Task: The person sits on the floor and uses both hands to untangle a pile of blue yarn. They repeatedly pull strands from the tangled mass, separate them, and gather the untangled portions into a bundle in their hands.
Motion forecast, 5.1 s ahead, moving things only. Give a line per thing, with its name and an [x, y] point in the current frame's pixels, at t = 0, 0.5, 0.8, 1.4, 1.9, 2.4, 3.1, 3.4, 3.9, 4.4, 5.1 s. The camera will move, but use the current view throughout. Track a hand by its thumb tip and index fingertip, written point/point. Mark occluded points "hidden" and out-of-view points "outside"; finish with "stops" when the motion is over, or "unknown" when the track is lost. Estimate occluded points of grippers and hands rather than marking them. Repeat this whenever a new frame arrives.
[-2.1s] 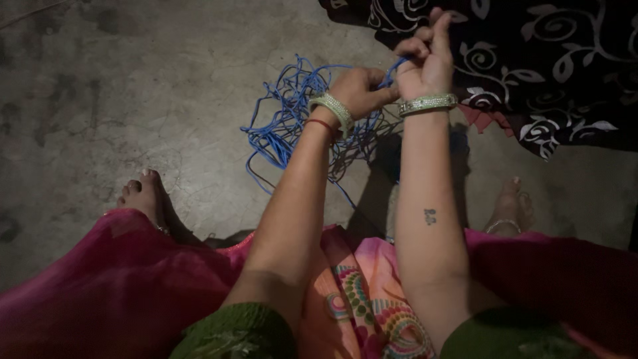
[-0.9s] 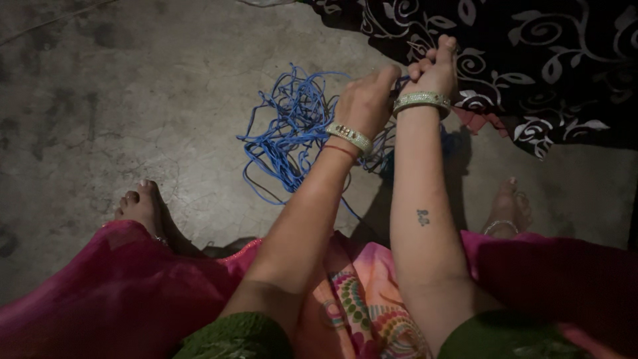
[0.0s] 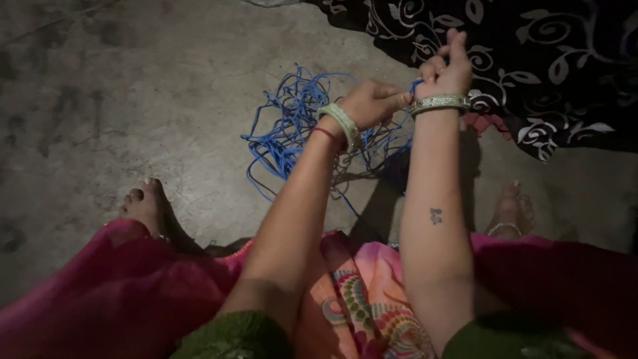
tangled blue yarn: [311, 126] [326, 131] [335, 130] [331, 129] [330, 125] [330, 129] [330, 130] [330, 130] [328, 125] [335, 118] [337, 118]
left hand: [414, 97]/[402, 112] [378, 98]/[378, 103] [355, 87]/[351, 88] [339, 61]/[335, 62] [344, 56]/[340, 44] [334, 32]/[338, 36] [342, 34]/[348, 31] [351, 28]/[350, 20] [361, 96]/[350, 84] [318, 44]/[314, 45] [225, 66]/[220, 69]
right hand: [468, 35]/[453, 30] [473, 42]/[459, 35] [430, 26]/[467, 13] [346, 67]/[352, 86] [355, 60]/[355, 74] [344, 49]/[343, 68] [333, 62]/[335, 67] [354, 46]/[350, 49] [391, 27]/[392, 42] [427, 22]/[413, 27] [490, 31]/[477, 30]

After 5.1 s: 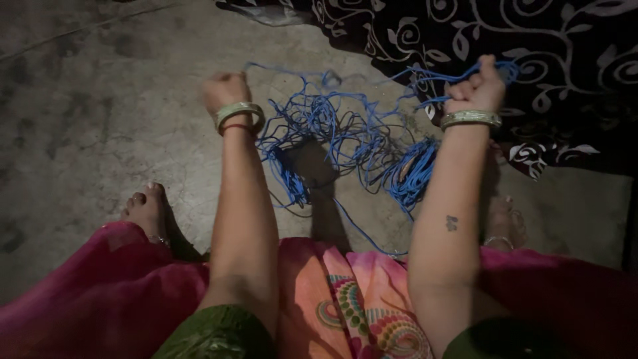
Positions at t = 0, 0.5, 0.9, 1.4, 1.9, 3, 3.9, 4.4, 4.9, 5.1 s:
tangled blue yarn: [344, 130] [343, 128] [330, 135] [327, 134] [319, 135] [317, 135] [317, 135] [322, 136] [343, 142] [340, 145]
left hand: [240, 75]/[234, 77] [288, 83]/[283, 68] [381, 76]/[373, 64] [389, 82]/[387, 80] [396, 101]/[392, 105] [409, 104]/[397, 114] [407, 103]/[403, 111] [398, 97]/[399, 112] [375, 95]/[363, 111] [368, 96]/[362, 107]
right hand: [494, 56]/[482, 55] [456, 45]/[446, 49] [425, 34]/[416, 44] [420, 38]/[414, 45] [436, 31]/[421, 66] [495, 57]/[450, 76] [478, 64]/[450, 85] [463, 75]/[446, 90] [403, 51]/[409, 30] [350, 69]/[353, 88]

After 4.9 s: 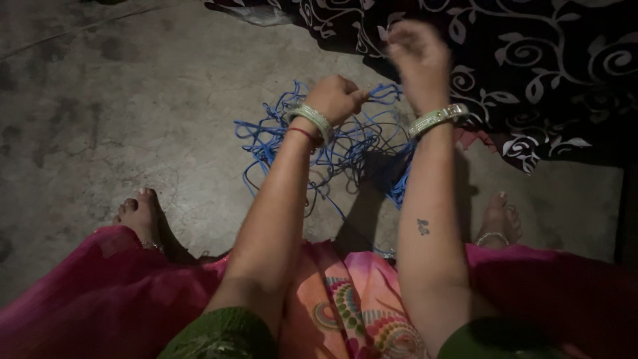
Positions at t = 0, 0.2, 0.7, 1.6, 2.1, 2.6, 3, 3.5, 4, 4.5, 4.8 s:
tangled blue yarn: [337, 142] [334, 145] [335, 140] [333, 129] [331, 130] [328, 131] [332, 137] [333, 139] [326, 141] [316, 140] [314, 137]
left hand: [368, 93]/[356, 109] [361, 94]/[355, 105] [358, 100]/[344, 60] [290, 49]/[279, 52] [238, 53]/[231, 52] [282, 82]/[263, 61] [367, 93]/[364, 66] [358, 75]/[356, 83] [348, 58]/[353, 62] [357, 63]/[359, 55] [371, 79]/[371, 52]
right hand: [394, 49]/[400, 28] [342, 67]/[345, 86] [376, 52]/[371, 92] [392, 50]/[385, 82] [385, 60]/[387, 78] [385, 55]/[387, 80] [380, 59]/[381, 83] [375, 62]/[371, 81] [353, 53]/[355, 75] [357, 48]/[350, 72] [380, 45]/[368, 62]

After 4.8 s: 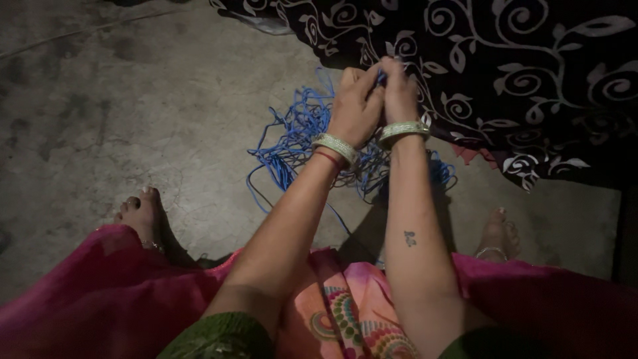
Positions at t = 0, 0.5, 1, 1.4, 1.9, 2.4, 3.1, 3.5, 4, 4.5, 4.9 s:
tangled blue yarn: [321, 145] [322, 145] [330, 149] [333, 151] [338, 141] [340, 134] [344, 136] [341, 136] [340, 146] [340, 139] [338, 139]
left hand: [379, 91]/[380, 65] [375, 85]/[377, 63] [369, 84]/[348, 37] [369, 92]/[357, 43] [343, 66]/[342, 54] [369, 95]/[333, 55] [319, 67]/[317, 62] [330, 87]/[313, 72] [364, 85]/[350, 89] [318, 70]/[310, 72] [297, 68]/[288, 71]
right hand: [390, 59]/[377, 74] [388, 55]/[385, 86] [368, 60]/[355, 85] [386, 60]/[367, 85] [428, 49]/[403, 81] [433, 48]/[409, 83] [461, 49]/[436, 88] [443, 45]/[420, 83] [435, 47]/[415, 84] [469, 51]/[440, 86] [494, 63]/[453, 88]

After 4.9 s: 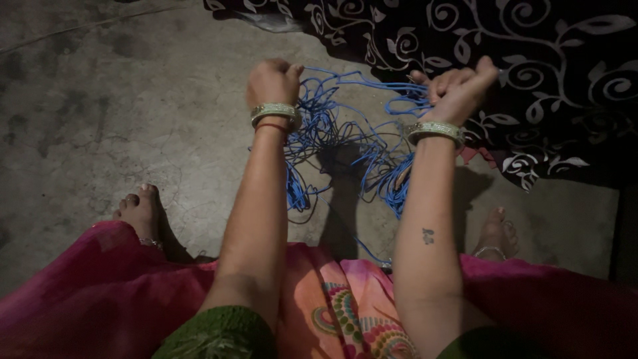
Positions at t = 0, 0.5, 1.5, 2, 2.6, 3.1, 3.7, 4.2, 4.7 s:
tangled blue yarn: [339, 138] [339, 139] [315, 142] [311, 141] [313, 141] stops
left hand: [300, 66]/[291, 69] [295, 78]/[286, 81] [398, 106]/[399, 60] [386, 99]/[388, 90] [404, 124]/[404, 91] [408, 120]/[403, 85] [412, 97]/[401, 91] [401, 91]/[393, 92] [404, 102]/[402, 103]
right hand: [497, 65]/[455, 89] [496, 61]/[456, 92] [457, 47]/[425, 85] [466, 51]/[438, 87] [472, 56]/[440, 84] [469, 40]/[436, 74] [465, 38]/[432, 70] [458, 36]/[424, 72] [470, 33]/[434, 73]

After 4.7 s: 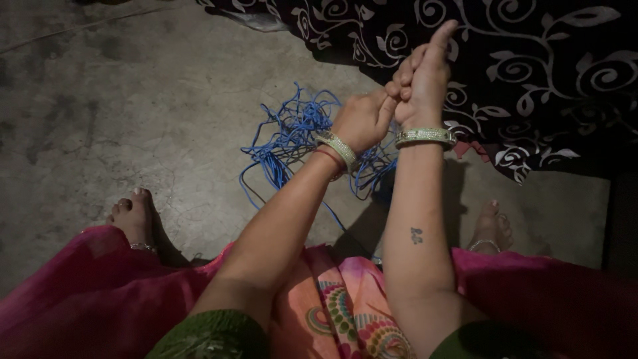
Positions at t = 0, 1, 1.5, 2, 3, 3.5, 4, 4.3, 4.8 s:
tangled blue yarn: [309, 140] [325, 146] [332, 155] [333, 148] [336, 141] [334, 144] [330, 146] stops
left hand: [394, 97]/[392, 98] [376, 93]/[361, 111] [351, 94]/[339, 103] [345, 100]/[342, 86] [327, 37]/[324, 33] [340, 43]/[345, 39] [354, 43]/[367, 50] [354, 44]/[363, 37] [353, 35]/[367, 46]
right hand: [457, 25]/[423, 67] [414, 36]/[469, 37] [342, 115]/[334, 87] [347, 104]/[351, 109] [347, 60]/[344, 69] [336, 72]/[333, 52] [353, 59]/[349, 70] [353, 60]/[348, 64] [356, 67]/[347, 62]

